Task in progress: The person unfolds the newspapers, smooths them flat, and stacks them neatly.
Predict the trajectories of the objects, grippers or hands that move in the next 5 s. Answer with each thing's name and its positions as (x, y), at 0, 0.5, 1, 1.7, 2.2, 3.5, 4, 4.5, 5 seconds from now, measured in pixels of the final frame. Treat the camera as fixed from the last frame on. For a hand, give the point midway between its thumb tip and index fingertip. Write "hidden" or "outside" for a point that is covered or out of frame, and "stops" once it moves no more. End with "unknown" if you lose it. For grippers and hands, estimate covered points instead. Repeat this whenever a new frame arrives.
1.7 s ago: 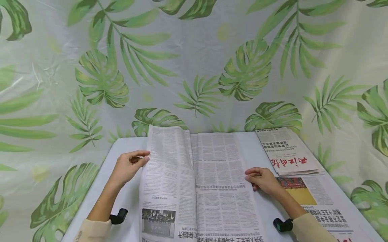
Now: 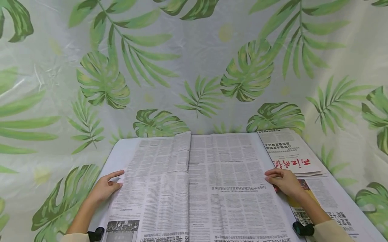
left hand: (127, 177) (119, 177) (110, 178) (102, 179) (103, 181) (118, 171) (125, 172) (129, 171) (131, 173)
right hand: (267, 176) (269, 175) (270, 174) (273, 174) (275, 174) (304, 163) (315, 166) (315, 168) (313, 170)

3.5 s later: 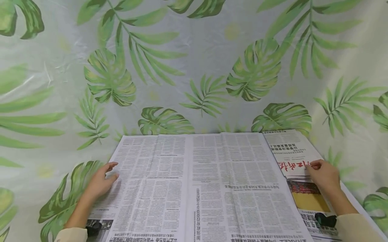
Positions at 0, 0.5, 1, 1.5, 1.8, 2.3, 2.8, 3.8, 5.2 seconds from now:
newspaper with red masthead and flower photos: (292, 154) (293, 155) (294, 155) (292, 155) (292, 154) (292, 156) (291, 155) (296, 148) (247, 156)
left hand: (122, 168) (129, 169) (133, 168) (135, 170) (135, 170) (136, 170) (137, 170) (139, 169) (152, 168)
right hand: (310, 165) (322, 168) (322, 171) (319, 173) (321, 170) (320, 174) (321, 170) (321, 162) (270, 166)

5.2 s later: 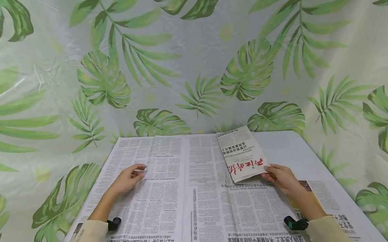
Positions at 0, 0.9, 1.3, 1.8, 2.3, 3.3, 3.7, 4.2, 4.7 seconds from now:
newspaper with red masthead and flower photos: (243, 155) (237, 157) (226, 160) (217, 160) (210, 163) (209, 173) (209, 176) stops
left hand: (149, 169) (176, 164) (185, 163) (193, 166) (194, 166) (190, 176) (190, 178) (190, 180) (199, 175)
right hand: (266, 165) (257, 168) (245, 170) (234, 173) (227, 176) (236, 179) (232, 182) stops

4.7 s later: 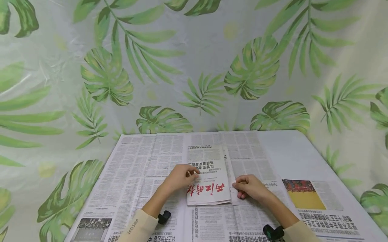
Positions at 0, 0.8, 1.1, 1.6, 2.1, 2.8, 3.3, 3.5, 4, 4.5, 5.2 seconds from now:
newspaper with red masthead and flower photos: (211, 175) (211, 175) (210, 175) (210, 175) (210, 175) (210, 175) (209, 174) (205, 173) (199, 173) (194, 173) (195, 173)
left hand: (202, 174) (230, 173) (232, 176) (232, 177) (226, 173) (214, 164) (199, 160) (192, 158) (177, 155) (168, 158) (160, 161)

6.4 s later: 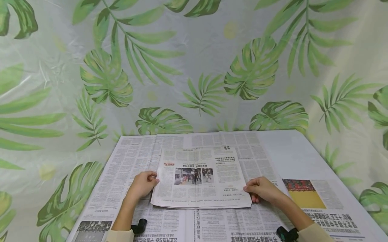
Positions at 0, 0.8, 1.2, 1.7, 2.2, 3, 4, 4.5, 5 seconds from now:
newspaper with red masthead and flower photos: (199, 178) (201, 182) (202, 184) (201, 184) (202, 183) (204, 183) (206, 187) (205, 183) (204, 180)
left hand: (161, 176) (160, 177) (162, 182) (161, 176) (159, 174) (160, 175) (159, 174) (157, 169) (155, 166)
right hand: (245, 187) (247, 194) (249, 198) (249, 188) (248, 180) (244, 174) (254, 175) (254, 174) (255, 170)

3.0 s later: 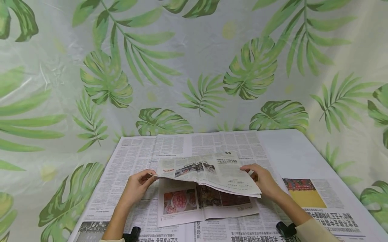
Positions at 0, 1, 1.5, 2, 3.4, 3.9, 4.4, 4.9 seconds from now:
left hand: (160, 176) (159, 175) (157, 170) (155, 166) (163, 164) (165, 168) stops
right hand: (244, 174) (253, 174) (254, 173) (255, 170) (252, 165) (250, 173) (249, 175) (247, 170)

